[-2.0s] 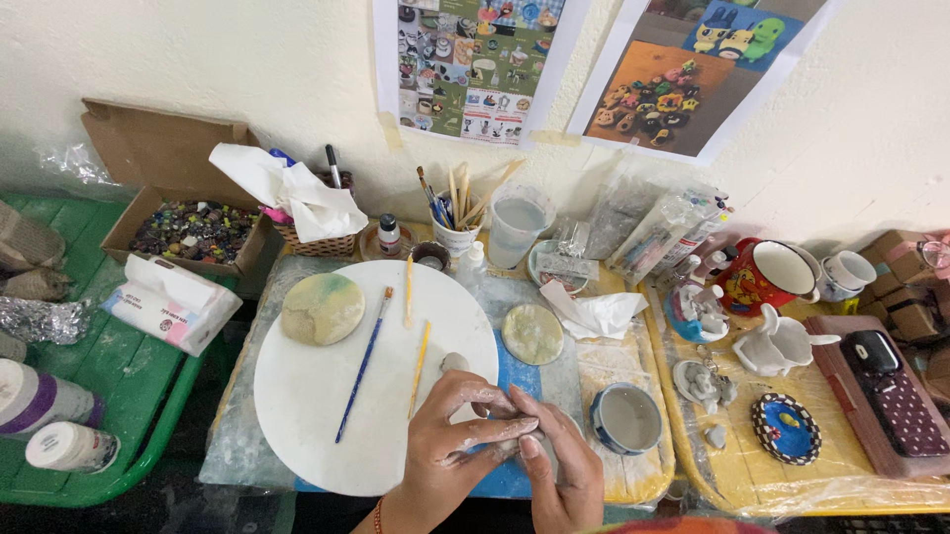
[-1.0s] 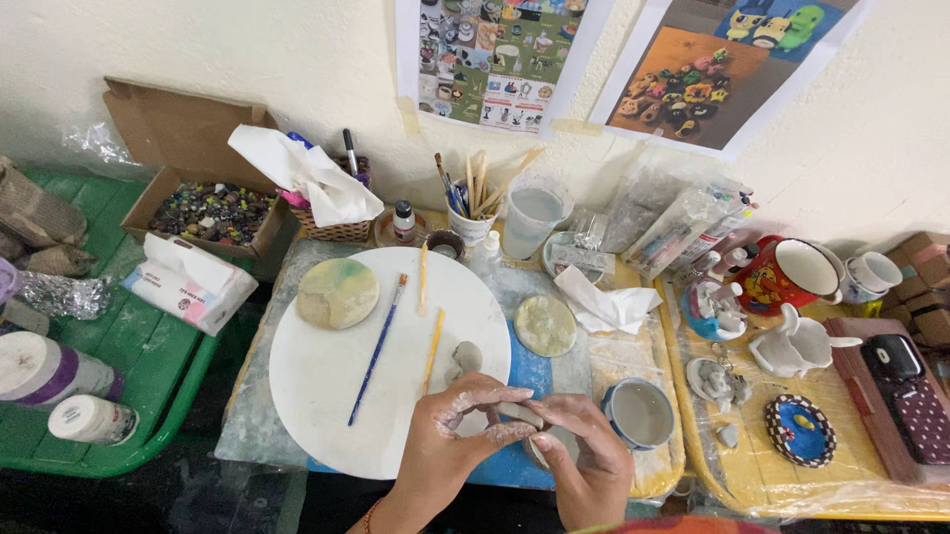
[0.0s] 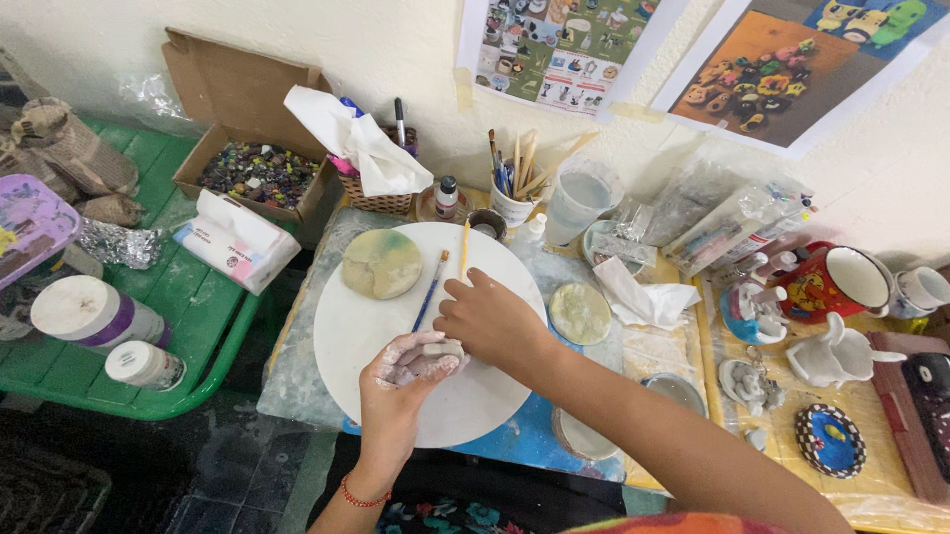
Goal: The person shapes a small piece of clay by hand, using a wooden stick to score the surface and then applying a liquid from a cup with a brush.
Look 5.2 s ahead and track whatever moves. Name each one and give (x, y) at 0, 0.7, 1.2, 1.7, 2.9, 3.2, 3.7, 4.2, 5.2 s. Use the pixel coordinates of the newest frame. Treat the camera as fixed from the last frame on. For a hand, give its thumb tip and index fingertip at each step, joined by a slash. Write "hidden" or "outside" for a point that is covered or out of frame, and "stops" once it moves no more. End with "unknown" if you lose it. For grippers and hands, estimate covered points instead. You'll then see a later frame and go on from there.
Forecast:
small gray clay piece: (439, 355) (577, 417) (572, 414) (581, 429) (577, 425) (579, 416) (581, 414) (581, 414) (578, 391)
thin yellow wooden stick: hidden (719, 439) (719, 424) (695, 449) (656, 463) (657, 464) (648, 452) (646, 441) (654, 407)
left hand: (451, 365)/(443, 340) (578, 430)/(586, 409) (573, 430)/(582, 408) (580, 443)/(593, 421) (579, 440)/(591, 417) (573, 432)/(591, 401) (574, 430)/(589, 404) (574, 429)/(587, 402) (574, 406)/(583, 385)
right hand: (464, 334)/(463, 335) (727, 450)/(719, 435) (716, 428)/(714, 422) (716, 458)/(710, 453) (655, 465)/(665, 464) (656, 464)/(665, 463) (647, 454)/(656, 452) (654, 445)/(659, 445) (659, 417)/(666, 416)

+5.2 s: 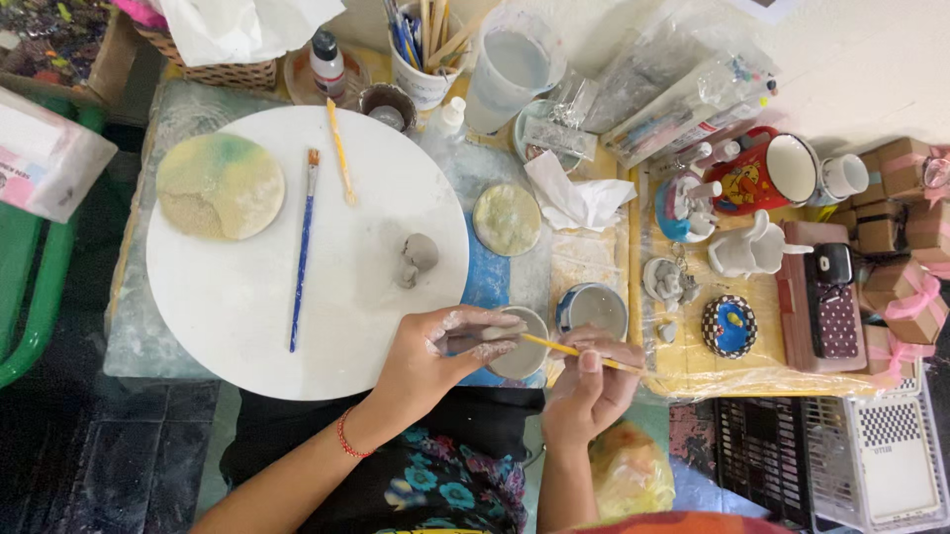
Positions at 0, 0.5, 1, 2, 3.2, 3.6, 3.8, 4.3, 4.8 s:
small gray clay piece: (502, 331) (513, 289) (494, 262) (535, 425) (594, 526) outside outside (563, 513) (581, 431)
thin yellow wooden stick: (585, 355) (607, 303) (620, 274) (619, 432) (524, 387) stops
left hand: (497, 349)/(508, 322) (512, 307)/(526, 272) (502, 278)/(501, 238) (536, 443)/(558, 415) outside/(591, 491) outside outside outside (580, 470)/(615, 443)
right hand: (587, 354)/(594, 350) (609, 303)/(614, 297) (616, 277)/(619, 272) (618, 430)/(624, 425) outside/(619, 518) outside outside (561, 502)/(559, 492) (578, 421)/(559, 410)

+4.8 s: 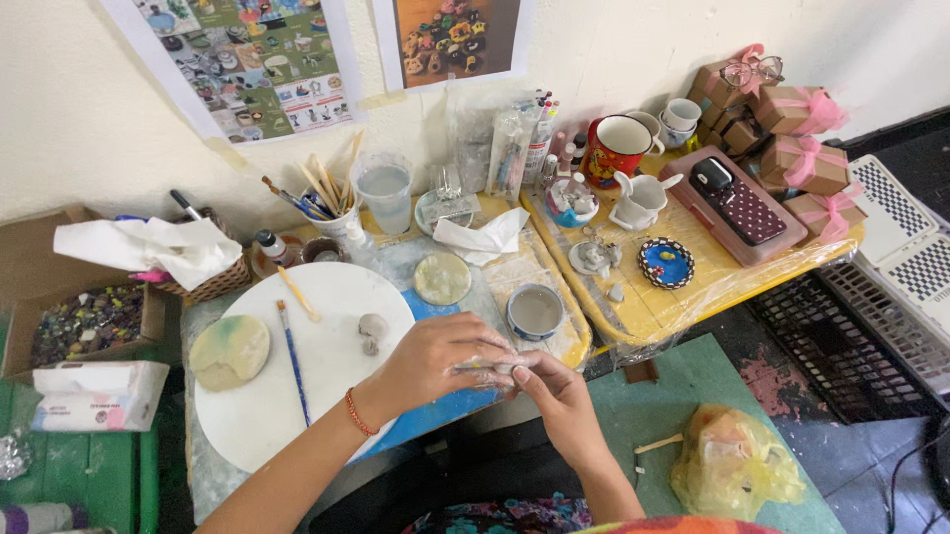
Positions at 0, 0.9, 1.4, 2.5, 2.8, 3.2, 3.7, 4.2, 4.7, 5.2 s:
small gray clay piece: (505, 371) (487, 303) (460, 288) (457, 284) (461, 285) (460, 279) (455, 276) (483, 300) stops
left hand: (494, 388)/(507, 358) (480, 319)/(483, 291) (460, 305)/(455, 272) (457, 302)/(451, 270) (460, 306)/(457, 271) (461, 301)/(458, 267) (456, 296)/(452, 262) (471, 316)/(481, 286) (470, 312)/(470, 284) (467, 312)/(469, 286)
right hand: (516, 371)/(503, 372) (504, 308)/(494, 308) (505, 289)/(490, 271) (482, 305)/(470, 265) (482, 303)/(486, 263) (476, 313)/(495, 253) (460, 321)/(473, 254) (493, 302)/(483, 290) stops

